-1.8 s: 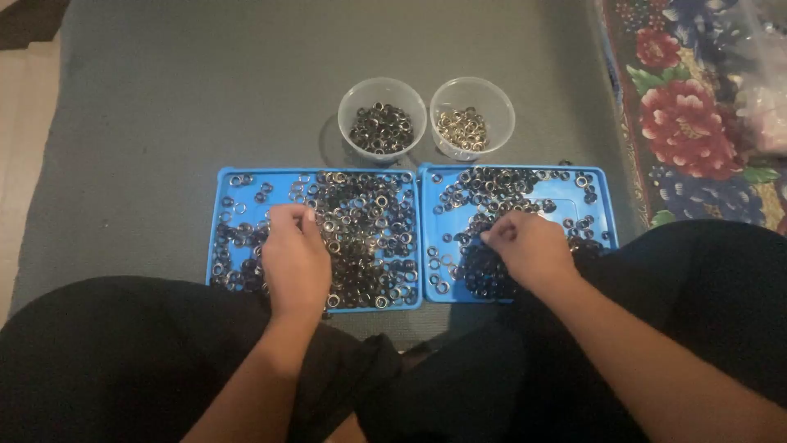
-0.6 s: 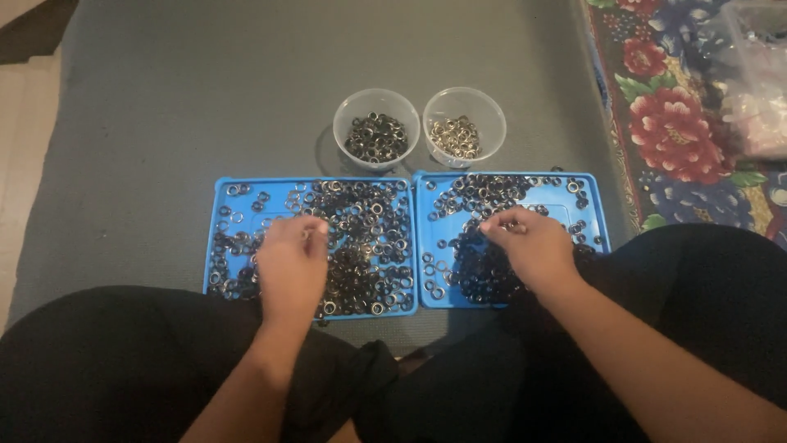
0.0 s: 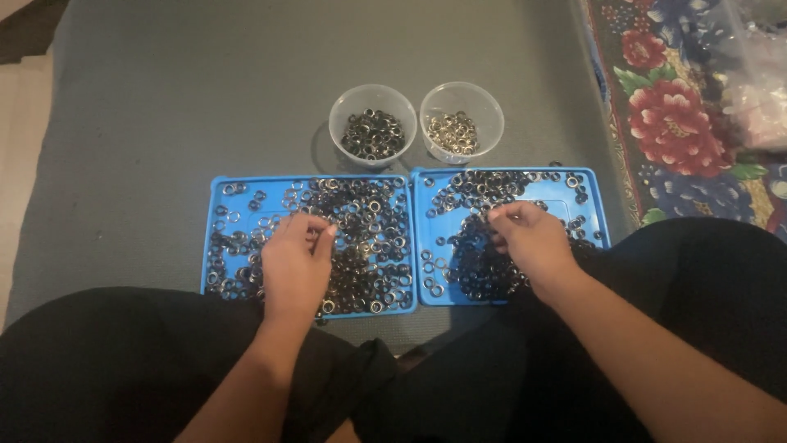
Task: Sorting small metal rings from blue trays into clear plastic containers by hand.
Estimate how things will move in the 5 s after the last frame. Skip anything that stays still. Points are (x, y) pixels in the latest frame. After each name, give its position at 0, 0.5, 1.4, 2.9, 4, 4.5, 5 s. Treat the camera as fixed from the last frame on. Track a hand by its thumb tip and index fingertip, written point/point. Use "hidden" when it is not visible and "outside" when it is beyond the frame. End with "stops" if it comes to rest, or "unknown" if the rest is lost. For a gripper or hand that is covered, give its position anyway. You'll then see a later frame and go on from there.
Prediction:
bunch of dark metal rings: (312, 236) (297, 236) (330, 247) (304, 244) (318, 247) (331, 249) (319, 246)
bunch of dark metal rings: (509, 220) (492, 233) (506, 229) hidden hidden hidden hidden
left hand: (332, 230)/(325, 232) (308, 227)/(312, 214) (350, 238)/(343, 241) (314, 223)/(321, 217) (338, 237)/(333, 240) (355, 245)/(340, 243) (323, 229)/(331, 237)
right hand: (492, 214)/(491, 215) (495, 223)/(491, 222) (493, 229)/(497, 229) (500, 221)/(505, 231) (496, 200)/(495, 227) (477, 247)/(489, 252) (478, 247)/(484, 246)

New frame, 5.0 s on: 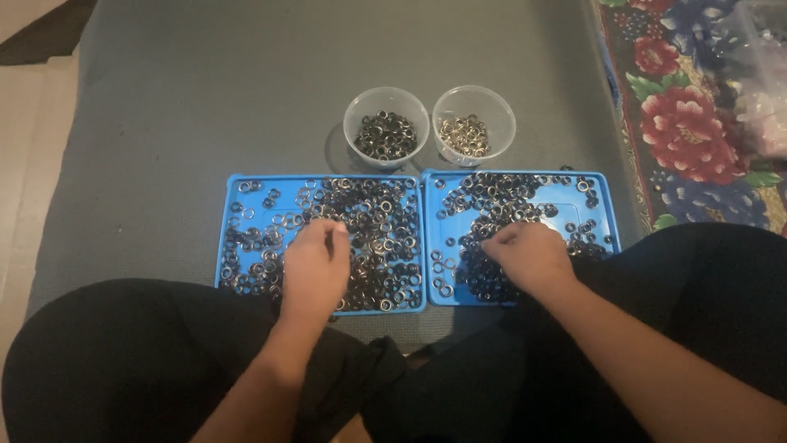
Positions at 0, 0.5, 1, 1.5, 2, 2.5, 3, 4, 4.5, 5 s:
bunch of dark metal rings: (330, 244) (312, 240) (346, 258) (349, 255) (351, 259) (332, 247) (325, 239) (335, 244) hidden hidden
left hand: (335, 227)/(342, 235) (330, 230)/(324, 225) (366, 258)/(353, 257) (369, 255)/(351, 250) (361, 261)/(356, 256) (345, 242)/(340, 240) (315, 233)/(335, 228) (349, 233)/(340, 237) (339, 215)/(332, 246) (341, 214)/(332, 255)
right hand: (489, 248)/(494, 248) (500, 226)/(492, 225) (492, 227)/(495, 239) (481, 249)/(487, 247) (485, 246)/(499, 247) (500, 217)/(510, 225) (519, 205)/(518, 226) (496, 239)/(506, 239) (514, 217)/(507, 222) (506, 218)/(494, 223)

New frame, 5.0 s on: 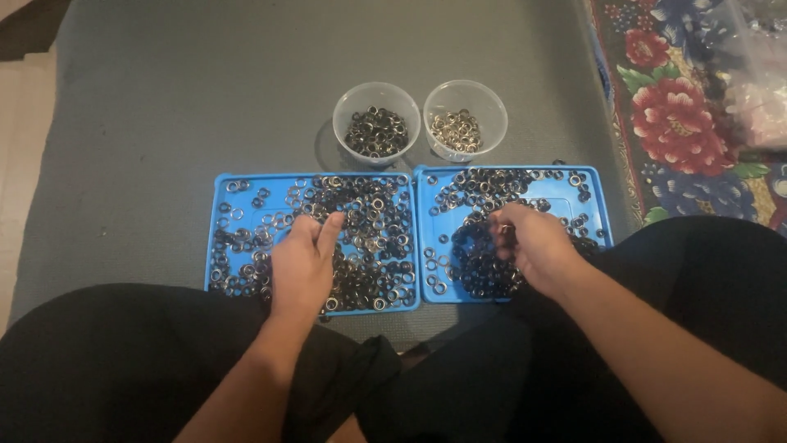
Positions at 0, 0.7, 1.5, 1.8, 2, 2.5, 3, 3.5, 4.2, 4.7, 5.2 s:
bunch of dark metal rings: hidden (321, 239) (334, 242) (386, 233) hidden hidden hidden hidden hidden hidden hidden
bunch of dark metal rings: (507, 231) (498, 234) (501, 222) (483, 224) (485, 220) (465, 217) hidden hidden hidden hidden hidden
left hand: (333, 213)/(325, 254) (340, 235)/(338, 231) (350, 239)/(347, 234) (390, 233)/(394, 227) (398, 178)/(396, 173) (356, 199)/(347, 192) (372, 281)/(374, 246) (371, 251)/(360, 246) (361, 244)/(361, 232) (353, 242)/(356, 230) (342, 236)/(350, 221)
right hand: (500, 214)/(488, 219) (481, 232)/(491, 234) (486, 232)/(481, 220) (482, 227)/(470, 213) (480, 225)/(474, 214) (456, 231)/(453, 225) (407, 142)/(421, 147) (486, 253)/(490, 240) (490, 243)/(485, 229) (492, 228)/(490, 219) (495, 219)/(486, 220)

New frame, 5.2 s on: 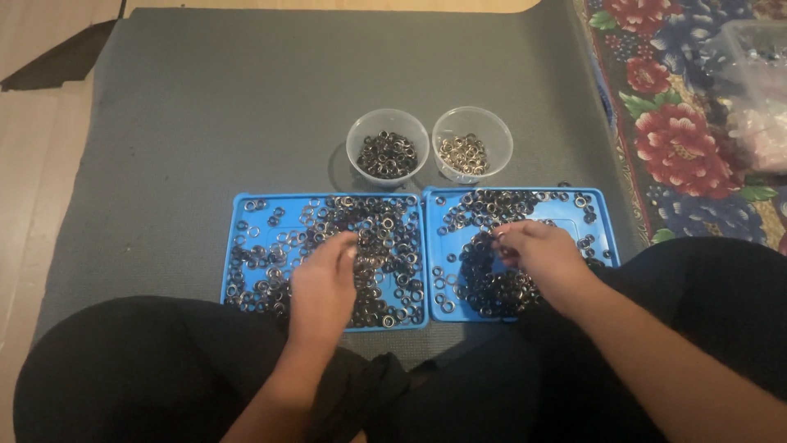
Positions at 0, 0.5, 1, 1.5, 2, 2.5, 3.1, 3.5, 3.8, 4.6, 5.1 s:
bunch of dark metal rings: (349, 249) (332, 259) (360, 270) (362, 271) (351, 265) (344, 263) (349, 268) (356, 272) hidden hidden hidden
left hand: (348, 250)/(356, 236) (338, 251)/(351, 253) (370, 277)/(364, 273) (377, 277)/(364, 269) (362, 257)/(363, 260) (351, 249)/(351, 254) (359, 260)/(366, 261) (368, 278)/(362, 275) (390, 309)/(379, 290) (395, 295)/(376, 286) (389, 328)/(377, 307)
right hand: (499, 236)/(490, 236) (512, 226)/(507, 252) (490, 262)/(496, 256) (500, 252)/(506, 253) (504, 246)/(507, 251) (480, 257)/(499, 265) (490, 269)/(499, 266) (494, 255)/(501, 254) (475, 290)/(486, 271) (480, 297)/(477, 274) (485, 293)/(481, 274)

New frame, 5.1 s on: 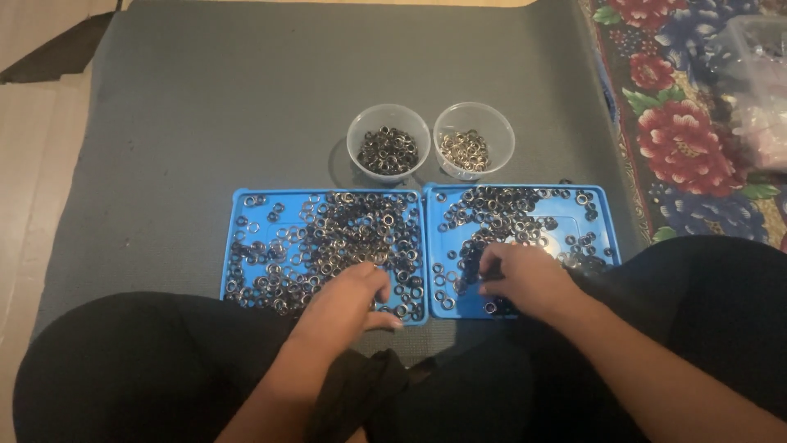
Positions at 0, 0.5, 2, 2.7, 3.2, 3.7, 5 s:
bunch of dark metal rings: hidden hidden hidden (361, 269) (352, 261) (345, 264) (356, 267)
bunch of dark metal rings: hidden hidden hidden (536, 243) (504, 261) (519, 240) (499, 249)
left hand: (392, 326)/(380, 304) (371, 332)/(368, 298) (373, 290)/(368, 277) (367, 253)/(369, 266) (375, 257)/(363, 256) (369, 262)/(364, 258) (382, 263)/(366, 277)
right hand: (489, 291)/(485, 271) (494, 316)/(487, 302) (502, 250)/(505, 254) (539, 226)/(533, 227) (481, 275)/(494, 266) (500, 248)/(511, 239) (474, 255)/(491, 257)

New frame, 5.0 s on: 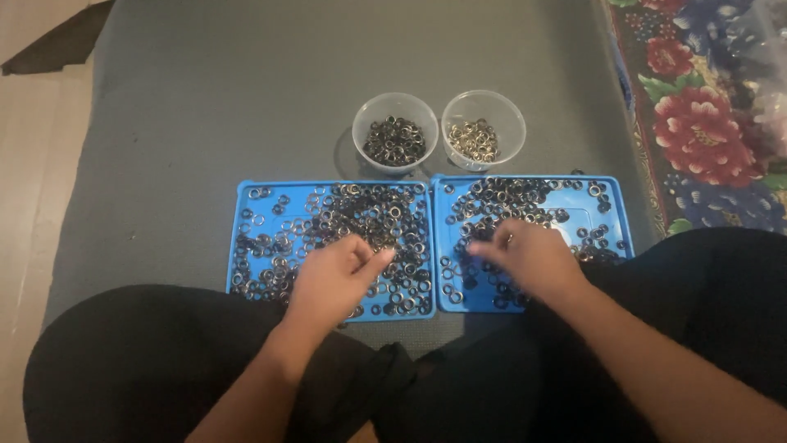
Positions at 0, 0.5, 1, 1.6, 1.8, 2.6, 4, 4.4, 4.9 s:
bunch of dark metal rings: (362, 261) (358, 257) (353, 258) (340, 256) (330, 248) (356, 261) (341, 252) (331, 249) (329, 245)
bunch of dark metal rings: (505, 242) (505, 255) (513, 258) (518, 246) (513, 250) (512, 245) (519, 245) (520, 241) (526, 239)
left hand: (387, 256)/(371, 271) (375, 262)/(365, 257) (370, 265)/(359, 259) (338, 243)/(351, 254) (349, 236)/(353, 254) (368, 266)/(356, 260) (363, 238)/(354, 257) (339, 233)/(351, 246) (321, 232)/(337, 243)
right hand: (480, 248)/(498, 251) (492, 269)/(502, 260) (497, 271)/(506, 265) (505, 235)/(495, 231) (506, 238)/(499, 233) (498, 240)/(509, 256) (499, 251)/(514, 252) (501, 248)/(511, 249) (510, 245)/(515, 242)

